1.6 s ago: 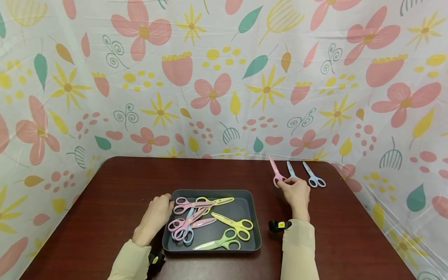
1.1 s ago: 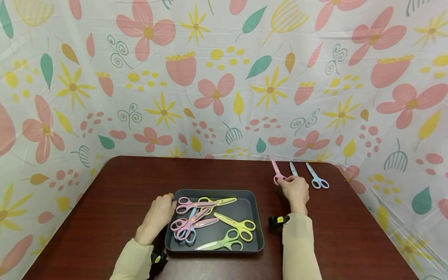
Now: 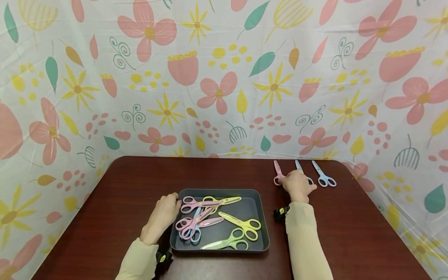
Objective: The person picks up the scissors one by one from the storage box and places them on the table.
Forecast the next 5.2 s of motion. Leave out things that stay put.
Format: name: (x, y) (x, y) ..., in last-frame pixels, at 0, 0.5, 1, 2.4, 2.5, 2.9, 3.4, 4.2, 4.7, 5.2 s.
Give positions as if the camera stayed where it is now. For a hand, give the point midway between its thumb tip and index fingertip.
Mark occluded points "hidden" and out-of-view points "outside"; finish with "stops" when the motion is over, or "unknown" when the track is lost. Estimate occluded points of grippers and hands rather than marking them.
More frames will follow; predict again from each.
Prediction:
right hand: (289, 182) (288, 182) (288, 182) (288, 174) (287, 175) (282, 186) (272, 198) (243, 214) (248, 238) (249, 242)

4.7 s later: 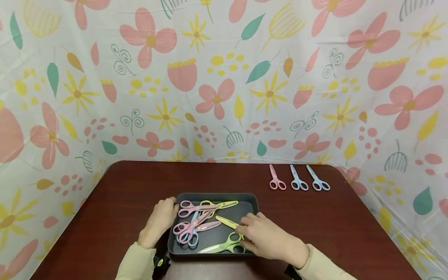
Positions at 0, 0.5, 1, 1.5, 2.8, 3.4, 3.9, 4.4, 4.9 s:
green scissors: (227, 246) (227, 246) (226, 245) (226, 246) (231, 228) (238, 201) (247, 184) (253, 174) (254, 170)
right hand: (246, 240) (246, 244) (246, 245) (242, 245) (251, 228) (258, 204) (263, 190) (268, 181) (268, 177)

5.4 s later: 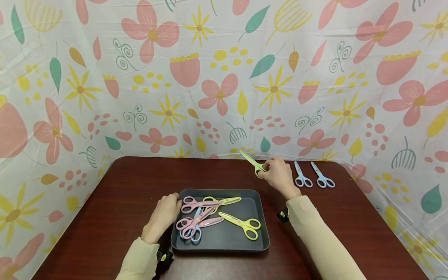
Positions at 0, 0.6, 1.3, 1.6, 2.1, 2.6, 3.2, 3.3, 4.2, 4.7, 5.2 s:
right hand: (269, 172) (268, 178) (265, 181) (265, 181) (266, 181) (267, 180) (267, 178) (268, 178) (264, 185) (258, 198) (258, 215)

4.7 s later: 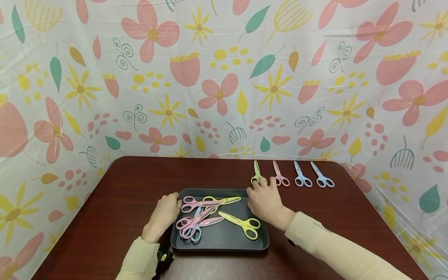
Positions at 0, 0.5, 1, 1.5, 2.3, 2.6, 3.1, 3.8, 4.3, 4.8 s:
yellow scissors: (242, 224) (242, 224) (242, 224) (240, 224) (238, 201) (238, 196) (238, 189) (234, 177) (233, 168) (235, 166)
right hand: (257, 197) (258, 215) (258, 227) (257, 231) (255, 210) (254, 203) (253, 195) (250, 185) (247, 177) (249, 174)

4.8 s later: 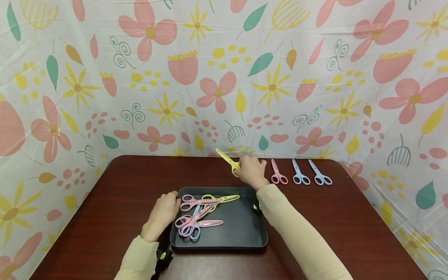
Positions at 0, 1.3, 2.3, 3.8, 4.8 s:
yellow scissors: (233, 164) (235, 171) (238, 172) stops

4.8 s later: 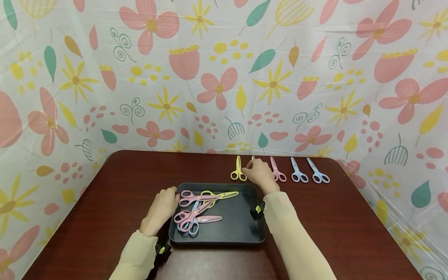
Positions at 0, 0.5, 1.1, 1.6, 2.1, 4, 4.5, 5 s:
right hand: (252, 172) (259, 178) (266, 189) (265, 196) (265, 198) (265, 203) stops

